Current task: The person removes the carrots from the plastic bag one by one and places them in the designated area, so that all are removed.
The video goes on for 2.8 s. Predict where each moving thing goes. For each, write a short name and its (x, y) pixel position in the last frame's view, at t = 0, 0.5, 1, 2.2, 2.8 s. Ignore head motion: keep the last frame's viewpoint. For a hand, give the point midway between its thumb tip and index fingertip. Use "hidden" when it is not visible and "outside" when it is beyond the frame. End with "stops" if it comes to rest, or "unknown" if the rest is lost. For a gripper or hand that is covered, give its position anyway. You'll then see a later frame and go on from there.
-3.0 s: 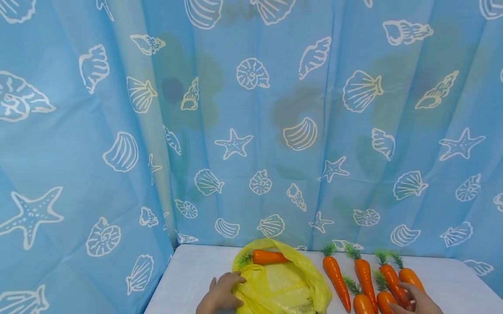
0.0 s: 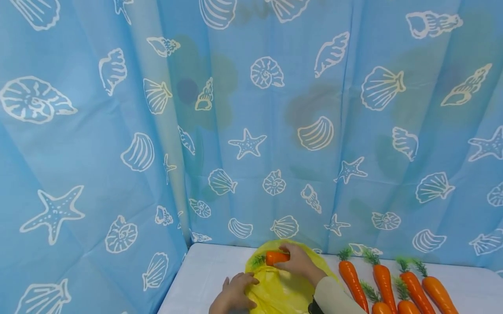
orange carrot with green top: (279, 258) (278, 268) (277, 272) (307, 279) hidden
right hand: (279, 253) (278, 267) (280, 270) (302, 271) unknown

